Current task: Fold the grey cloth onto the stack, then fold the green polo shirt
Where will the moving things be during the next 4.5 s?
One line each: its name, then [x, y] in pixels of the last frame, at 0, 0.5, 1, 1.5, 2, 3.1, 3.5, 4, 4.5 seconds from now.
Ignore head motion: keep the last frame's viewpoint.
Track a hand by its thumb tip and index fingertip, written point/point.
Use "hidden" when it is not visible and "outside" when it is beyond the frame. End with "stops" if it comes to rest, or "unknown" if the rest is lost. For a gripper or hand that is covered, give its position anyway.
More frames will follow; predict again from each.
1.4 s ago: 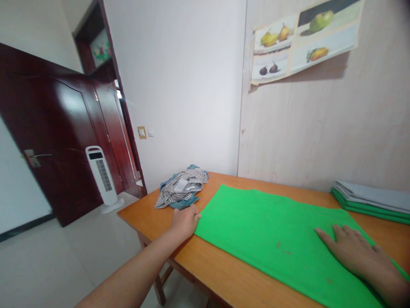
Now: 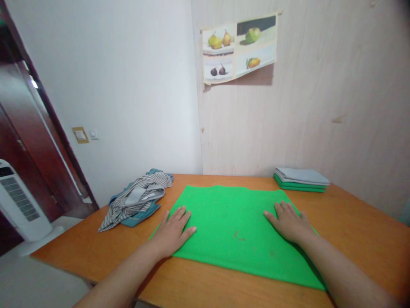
green polo shirt: [232, 223] [232, 223] [232, 223] [232, 223] [232, 223] [223, 219] [225, 221] [227, 223] [230, 226]
left hand: [195, 229]/[191, 214] [196, 230]/[193, 214] [186, 235]/[191, 220] [230, 211]/[230, 201] [238, 202]/[235, 194] [223, 192]/[224, 193] [223, 192]/[222, 193] [224, 190]/[224, 190] [221, 189]/[225, 189]
right hand: [266, 213]/[277, 205] [265, 212]/[276, 205] [272, 220]/[286, 212] [276, 227]/[290, 217] [279, 231]/[290, 219] unknown

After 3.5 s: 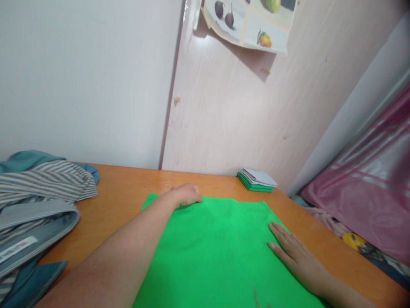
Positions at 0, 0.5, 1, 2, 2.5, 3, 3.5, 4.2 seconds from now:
left hand: [199, 201]/[196, 202] [200, 198]/[199, 197] [195, 196]/[199, 194] [230, 219]/[221, 201] [231, 225]/[222, 201] unknown
right hand: [272, 249]/[269, 226] [272, 249]/[269, 226] [272, 249]/[269, 226] [263, 232]/[261, 219] [228, 219]/[227, 204] [256, 213]/[258, 204] [234, 208]/[232, 198] [224, 217]/[224, 202]

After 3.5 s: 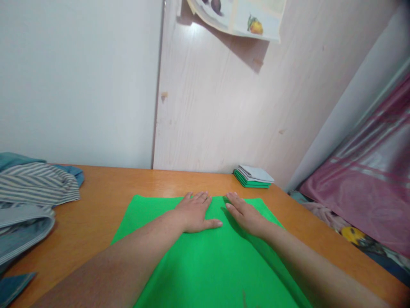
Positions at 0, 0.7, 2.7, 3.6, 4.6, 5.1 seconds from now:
right hand: [226, 207]/[226, 196] [216, 217]/[217, 200] [211, 218]/[214, 202] unknown

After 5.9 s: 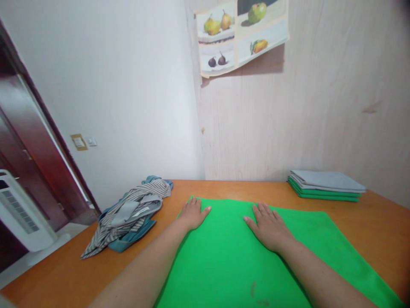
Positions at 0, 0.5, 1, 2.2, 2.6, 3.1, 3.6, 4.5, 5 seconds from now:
green polo shirt: [245, 256] [245, 256] [245, 256] [245, 256] [245, 256] [245, 256] [245, 256] [247, 267] [248, 266]
left hand: [211, 207]/[200, 201] [213, 210]/[203, 201] [212, 237]/[203, 219] [213, 235]/[204, 218] unknown
right hand: [244, 219]/[254, 207] [245, 218]/[255, 206] [246, 218]/[255, 206] [278, 220]/[281, 214] [305, 256]/[314, 236] [311, 283]/[320, 255] [328, 307]/[336, 272] outside/[325, 286] unknown

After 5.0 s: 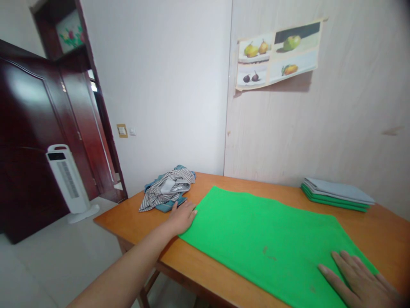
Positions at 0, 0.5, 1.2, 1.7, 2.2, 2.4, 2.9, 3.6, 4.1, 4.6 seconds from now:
left hand: [197, 211]/[199, 208] [195, 214]/[200, 213] [210, 232]/[208, 216] [206, 243]/[204, 223] [223, 228]/[221, 217] [228, 221]/[222, 210] [226, 223]/[219, 210] [229, 214]/[223, 204] stops

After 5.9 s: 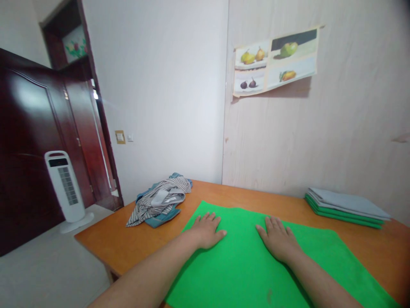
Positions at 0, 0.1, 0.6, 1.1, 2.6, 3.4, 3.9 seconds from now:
left hand: [228, 232]/[220, 219] [229, 228]/[222, 219] [252, 224]/[243, 211] [253, 224]/[241, 213] [221, 213]/[211, 205] [221, 226]/[210, 213] [222, 227]/[211, 212]

